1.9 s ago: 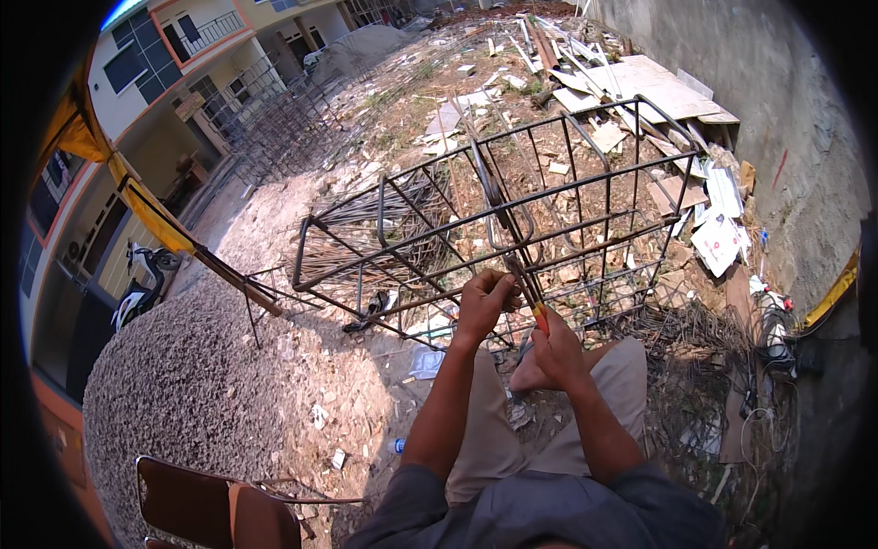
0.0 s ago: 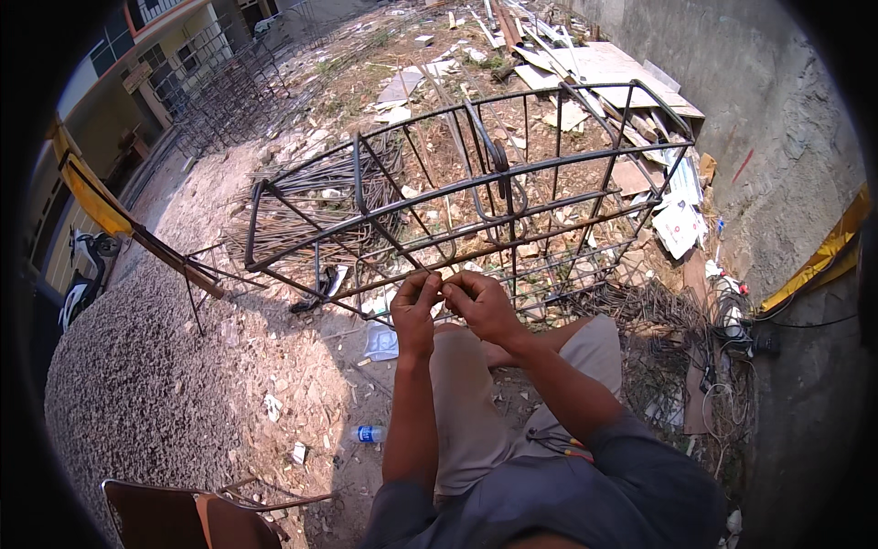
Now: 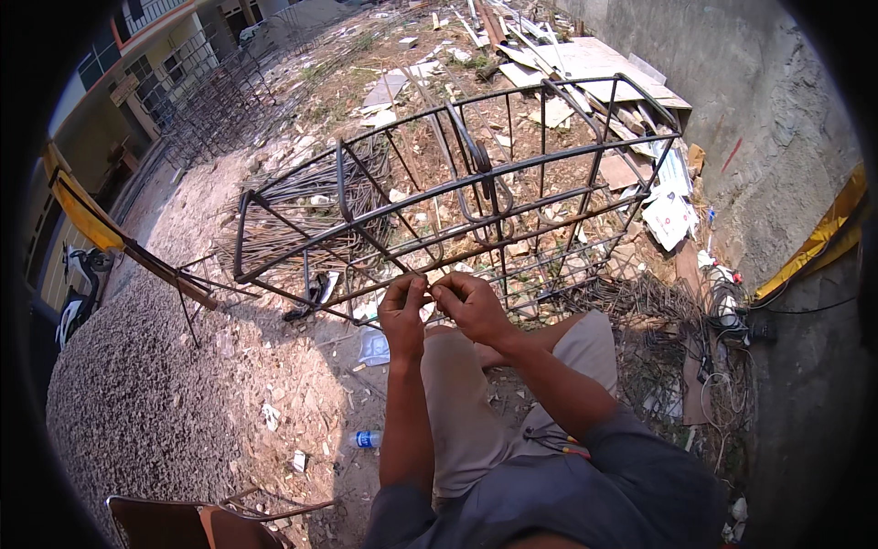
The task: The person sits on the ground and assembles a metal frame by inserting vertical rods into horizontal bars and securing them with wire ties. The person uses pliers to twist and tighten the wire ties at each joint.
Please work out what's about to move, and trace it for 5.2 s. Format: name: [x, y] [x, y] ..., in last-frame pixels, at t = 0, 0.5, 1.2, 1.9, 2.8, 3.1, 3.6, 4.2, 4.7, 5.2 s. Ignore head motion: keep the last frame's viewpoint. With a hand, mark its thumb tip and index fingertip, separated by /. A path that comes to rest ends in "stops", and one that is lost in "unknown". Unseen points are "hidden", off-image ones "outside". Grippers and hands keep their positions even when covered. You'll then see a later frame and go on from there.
thin wire tie: [428, 287] [468, 267] [444, 239] [447, 240] [434, 245] stops
left hand: [413, 279]/[413, 273] [432, 242]/[410, 226] [444, 242]/[422, 238] [435, 244]/[424, 239] [419, 246]/[420, 237] [414, 243]/[417, 229] [425, 248]/[415, 236] [429, 256]/[425, 249] [421, 249]/[417, 240] [423, 247]/[420, 241]
right hand: [437, 290]/[437, 295] [475, 273]/[473, 278] [451, 244]/[447, 242] [465, 226]/[457, 232] [446, 245]/[439, 239] [438, 243]/[428, 235] [442, 245]/[436, 241] [426, 252]/[433, 253] [436, 247]/[439, 251] [436, 250]/[433, 260]

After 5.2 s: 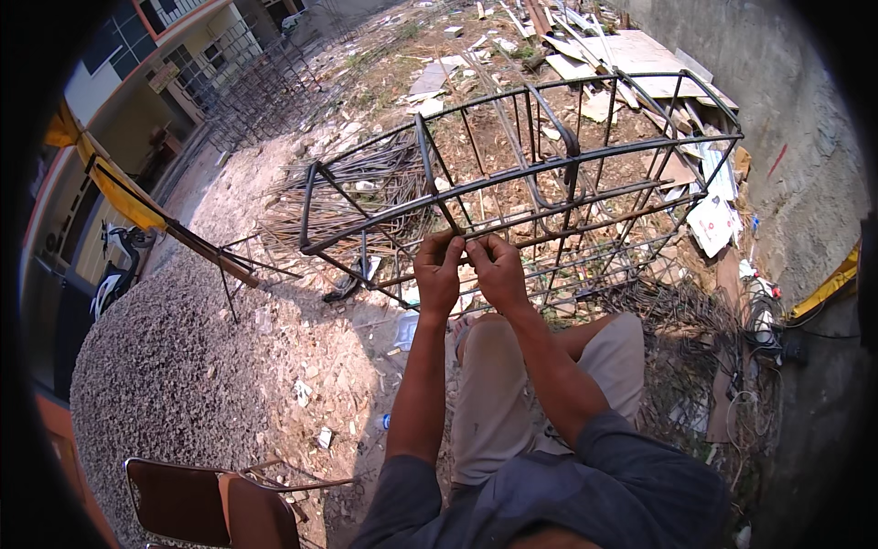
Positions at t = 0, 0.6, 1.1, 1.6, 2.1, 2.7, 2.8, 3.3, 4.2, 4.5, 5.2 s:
pliers with orange and yellow handles: hidden hidden [575, 443] [579, 398] [500, 294] [503, 285] [511, 287] [519, 273] [504, 290] stops
left hand: [457, 239]/[455, 233] [453, 239]/[450, 235] [453, 240]/[449, 235] [456, 239]/[454, 233] [452, 240]/[451, 233] [449, 243]/[448, 235] [451, 241]/[450, 234] [446, 242]/[447, 234] [448, 242]/[448, 234] [447, 241]/[447, 233] [441, 247]/[446, 232]
right hand: [470, 243]/[468, 253] [473, 255]/[467, 265] [586, 459]/[590, 438] [581, 416]/[576, 402] [494, 306]/[483, 311] [492, 297]/[485, 310] [507, 295]/[491, 314] [513, 300]/[522, 283] [492, 314]/[501, 306] [504, 307]/[488, 326] [504, 328]/[499, 303]

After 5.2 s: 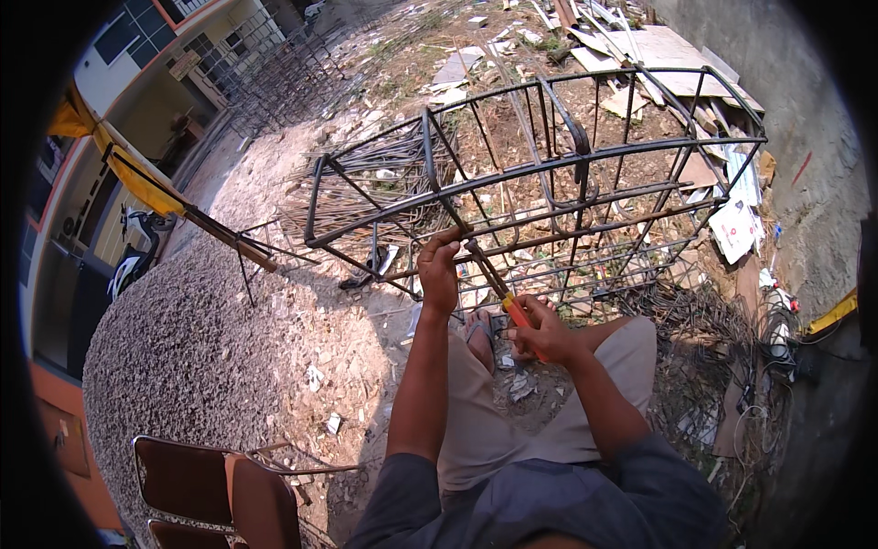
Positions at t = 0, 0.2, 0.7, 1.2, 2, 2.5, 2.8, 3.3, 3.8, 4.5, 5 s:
pliers with orange and yellow handles: [503, 295] [505, 294] [491, 299] [494, 297] [498, 296] [507, 290] [501, 295] [500, 293] [509, 286] [486, 300] [491, 297]
right hand: [512, 328]/[509, 301] [505, 315]/[520, 304] [497, 334]/[498, 322] [500, 348]/[494, 335] [512, 312]/[497, 336] [508, 322]/[524, 296] [511, 323]/[495, 326] [515, 297]/[505, 330] [512, 319]/[524, 298] [488, 332]/[485, 333] [506, 313]/[486, 328]

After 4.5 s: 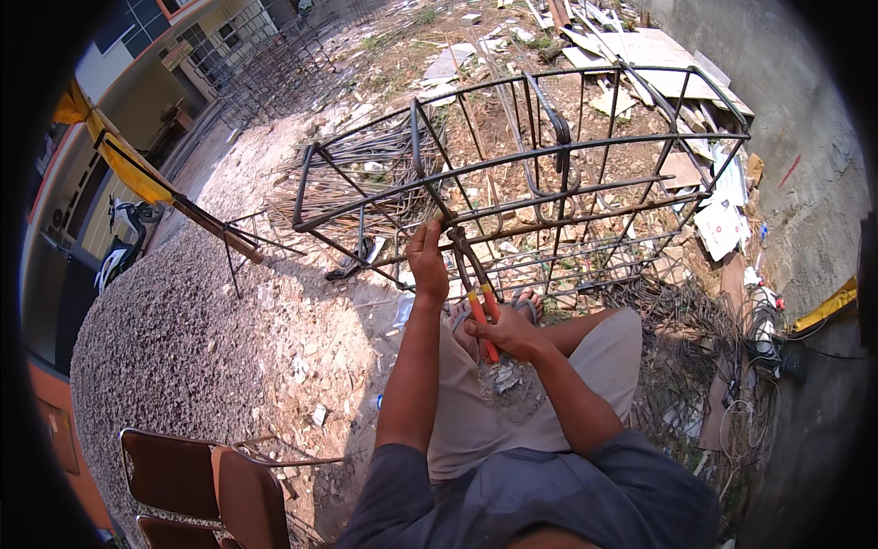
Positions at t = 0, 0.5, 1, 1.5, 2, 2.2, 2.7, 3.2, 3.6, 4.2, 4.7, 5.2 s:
pliers with orange and yellow handles: [475, 285] [480, 282] [481, 284] [485, 279] [483, 286] [478, 283] [485, 289] [495, 303] [510, 307] [526, 301] [501, 249] [491, 251]
left hand: [429, 223]/[443, 215] [428, 222]/[442, 213] [431, 222]/[441, 216] [433, 224]/[441, 216] [436, 225]/[443, 216] [432, 227]/[441, 217] [438, 228]/[442, 214] [452, 230]/[446, 213] [455, 228]/[453, 216] [449, 229]/[447, 210] [431, 229]/[447, 214] [429, 227]/[443, 212]
right hand: [476, 317]/[472, 319] [494, 298]/[474, 313] [482, 322]/[473, 307] [482, 304]/[493, 299] [507, 304]/[465, 327] [475, 321]/[476, 304] [500, 308]/[473, 300] [499, 329]/[495, 319] [512, 330]/[509, 323] [527, 317]/[530, 295] [515, 268]/[517, 260] [505, 266]/[507, 258]

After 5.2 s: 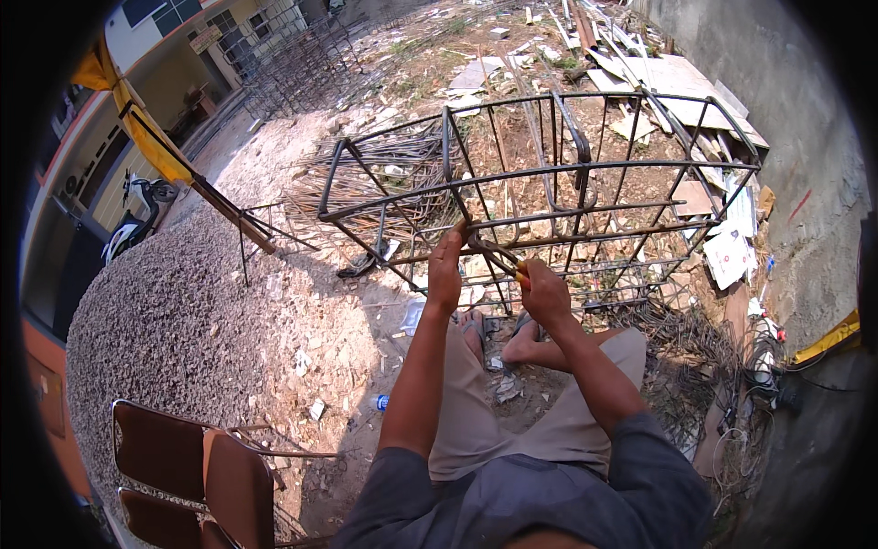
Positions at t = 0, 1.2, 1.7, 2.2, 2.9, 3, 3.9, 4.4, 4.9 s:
pliers with orange and yellow handles: [506, 262] [630, 343] [365, 160] [436, 73] [470, 50] [452, 50] [358, 178] [360, 197] [481, 317]
L-shaped steel rebar rod: hidden hidden hidden hidden [395, 242] [384, 260] [326, 300] [365, 321] [362, 307]
left hand: [450, 232]/[464, 220] [487, 248]/[466, 217] [437, 269]/[434, 245] [393, 283]/[389, 281] [442, 258]/[436, 259] [437, 265]/[429, 267] [351, 303]/[353, 321] [375, 337]/[384, 336] [376, 347]/[385, 344]
right hand: [519, 278]/[522, 270] [622, 357]/[633, 354] [418, 171]/[427, 157] [462, 88]/[474, 82] [468, 61]/[483, 53] [462, 68]/[478, 62] [406, 174]/[417, 159] [407, 188]/[410, 178] [484, 335]/[491, 326]

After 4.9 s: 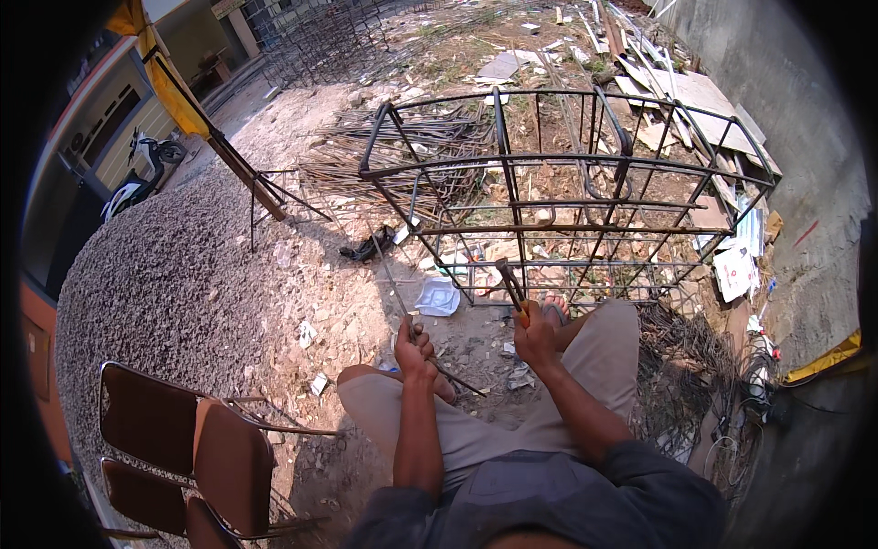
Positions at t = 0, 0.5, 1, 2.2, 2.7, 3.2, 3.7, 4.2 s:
pliers with orange and yellow handles: [517, 296] [515, 364] stops
L-shaped steel rebar rod: [390, 277] [352, 241] [528, 220] [466, 312] [451, 296] [476, 286] [550, 271] [550, 188]
left hand: [401, 320]/[410, 318] [431, 337]/[417, 319] [467, 345]/[460, 331] [281, 440]/[284, 436] [298, 467]/[309, 466] [306, 494]/[318, 489] [484, 377]/[490, 362] [496, 210]/[505, 205]
right hand: [515, 316]/[522, 307] [459, 297]/[462, 278] [538, 167]/[525, 153] [396, 375]/[376, 371] [431, 313]/[412, 320] [486, 210]/[469, 219] [530, 314]/[548, 278] [544, 226]/[551, 202]

